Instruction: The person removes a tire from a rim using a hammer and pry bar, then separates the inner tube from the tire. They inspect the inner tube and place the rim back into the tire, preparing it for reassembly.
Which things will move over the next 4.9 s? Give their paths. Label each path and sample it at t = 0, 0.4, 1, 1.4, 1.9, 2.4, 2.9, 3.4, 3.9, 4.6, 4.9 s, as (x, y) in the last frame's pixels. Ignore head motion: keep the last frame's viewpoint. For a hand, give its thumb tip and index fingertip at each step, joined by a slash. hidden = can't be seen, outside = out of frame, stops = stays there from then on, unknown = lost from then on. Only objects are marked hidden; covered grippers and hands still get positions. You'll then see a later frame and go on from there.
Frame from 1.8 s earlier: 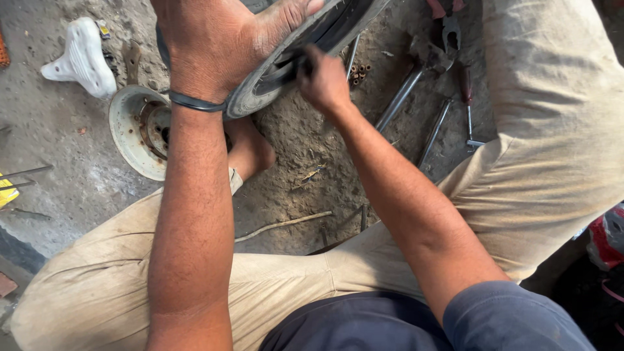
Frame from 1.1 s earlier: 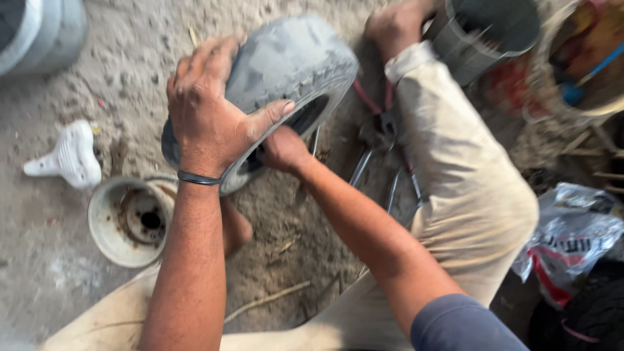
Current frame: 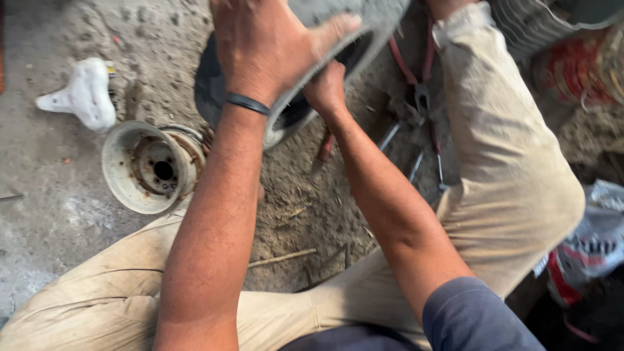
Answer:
small worn gray tire: (312, 46) (302, 55) (322, 34) (358, 44) (410, 26) (424, 72) (362, 69) (468, 240) (451, 116) (319, 125) (308, 105)
rubber inner tube with blue stripe: hidden hidden hidden hidden hidden hidden hidden hidden hidden (344, 128) (353, 144)
right hand: (301, 67)/(308, 61) (286, 83)/(283, 70) (289, 39)/(254, 39) (310, 35)/(265, 38) (321, 2)/(286, 10) (357, 41)/(311, 21) (348, 33)/(331, 58) (355, 52)/(326, 55) (407, 1)/(383, 17) (370, 56)/(333, 58) (366, 115)/(343, 109)

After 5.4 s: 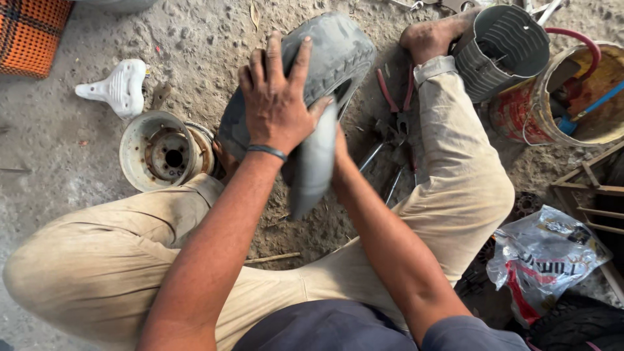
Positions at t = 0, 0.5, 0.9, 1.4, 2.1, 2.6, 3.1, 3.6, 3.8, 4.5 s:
small worn gray tire: (297, 93) (289, 116) (295, 146) (315, 163) (259, 86) stops
rubber inner tube with blue stripe: (314, 156) (370, 209) (471, 200) (435, 180) (425, 186) (372, 115) (309, 97) (297, 119) (305, 113) (381, 120)
left hand: (330, 102)/(307, 36) (346, 134)/(346, 78) (305, 115)/(291, 100) (350, 151)/(342, 176) (334, 147)/(312, 142) (250, 64)/(258, 66) (248, 61)/(244, 60) (259, 67)/(249, 80) (268, 71)/(258, 95) (274, 76)/(277, 77)
right hand: (326, 111)/(308, 113) (392, 226)/(375, 223) (508, 215)/(487, 219) (450, 192)/(433, 196) (457, 204)/(443, 216) (488, 165)/(438, 131) (367, 122)/(376, 110) (302, 169)/(324, 122) (269, 181)/(300, 121) (484, 123)/(451, 117)

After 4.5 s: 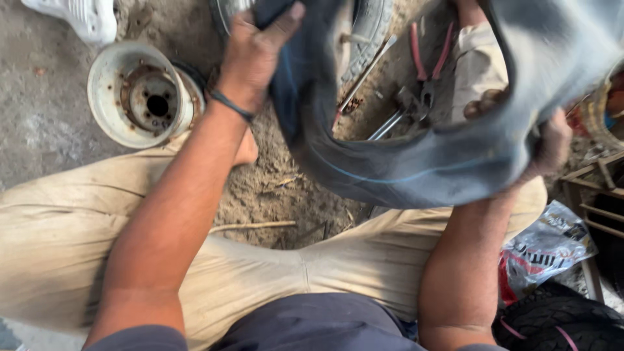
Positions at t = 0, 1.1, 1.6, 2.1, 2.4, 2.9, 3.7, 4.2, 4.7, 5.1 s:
rubber inner tube with blue stripe: (429, 98) (342, 159) (341, 180) (258, 164) (276, 144) (260, 136) (279, 140) (288, 145) (301, 149) (300, 147)
left hand: (301, 18)/(303, 20) (358, 72)/(369, 85) (357, 100)/(357, 88) unknown
right hand: (555, 118)/(512, 104) (352, 96)/(373, 68) (333, 117)/(354, 91) (350, 118)/(349, 129) (384, 98)/(363, 89) (373, 99)/(357, 108) (370, 99)/(371, 120) (383, 93)/(379, 119) (376, 106)/(382, 129) (384, 84)/(372, 119)

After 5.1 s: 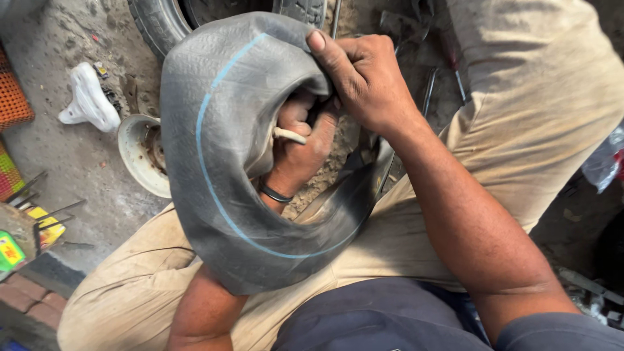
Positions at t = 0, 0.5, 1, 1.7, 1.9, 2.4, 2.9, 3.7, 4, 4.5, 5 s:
rubber inner tube with blue stripe: (265, 156) (270, 175) (271, 167) (269, 167) (273, 167) (271, 171) (271, 105) outside outside outside outside
pale metal rim ring half: (151, 156) (151, 156) (151, 156) (151, 156) (151, 156) (151, 156) (151, 156) (151, 156) (151, 156) (142, 148) (238, 136)
left hand: (336, 106)/(333, 106) (331, 126)/(330, 138) (324, 124)/(316, 141) (335, 128)/(328, 127) (344, 126)/(339, 122) (336, 134)/(331, 142) (310, 101)/(307, 87) (209, 90)/(190, 83) (229, 78)/(205, 66) (163, 132)/(164, 134) (283, 127)/(278, 121)
right hand: (318, 41)/(335, 83) (309, 49)/(322, 81) (307, 47)/(320, 77) (307, 33)/(328, 71) (311, 32)/(329, 69) (306, 37)/(322, 68) (315, 34)/(322, 58) outside outside outside outside

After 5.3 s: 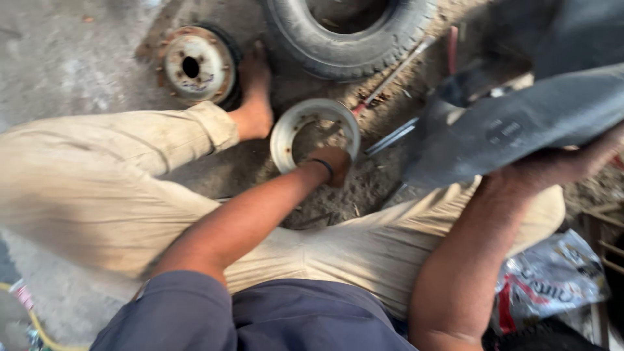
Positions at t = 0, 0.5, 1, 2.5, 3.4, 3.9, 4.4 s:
small worn gray tire: (349, 12) outside (292, 23) outside (452, 1) outside outside
rubber inner tube with blue stripe: (522, 98) (524, 87) (506, 84) (493, 19) (532, 48) (487, 21) (503, 39)
pale metal rim ring half: (314, 141) (318, 154) stops
rusty rim half with hub plate: (196, 66) (196, 66) (196, 66) (196, 66) (230, 37) outside outside
left hand: (339, 174)/(340, 165) (370, 36)/(357, 19) (299, 53)/(279, 49) outside (251, 22)/(240, 40) outside outside
right hand: outside/(619, 72) outside/(609, 74) (610, 124)/(576, 74) (520, 16)/outside (545, 22)/(558, 12) (478, 28)/(499, 3) (555, 29)/outside

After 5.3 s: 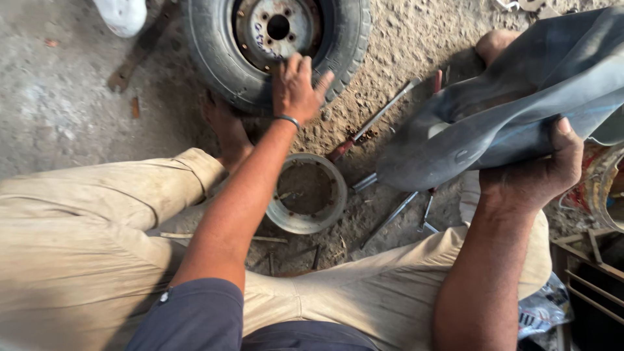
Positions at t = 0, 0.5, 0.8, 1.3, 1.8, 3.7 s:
small worn gray tire: (277, 29) (287, 67) (293, 90) (296, 79) stops
rubber inner tube with blue stripe: (507, 107) (507, 154) (517, 145) (535, 131) (500, 116) (500, 116)
pale metal rim ring half: (305, 193) (305, 193) (305, 193) (301, 199) (311, 176) (299, 82)
rusty rim half with hub plate: (278, 27) (288, 63) (294, 81) (296, 71) stops
right hand: (567, 129)/(556, 84) (611, 168)/(577, 153) unknown

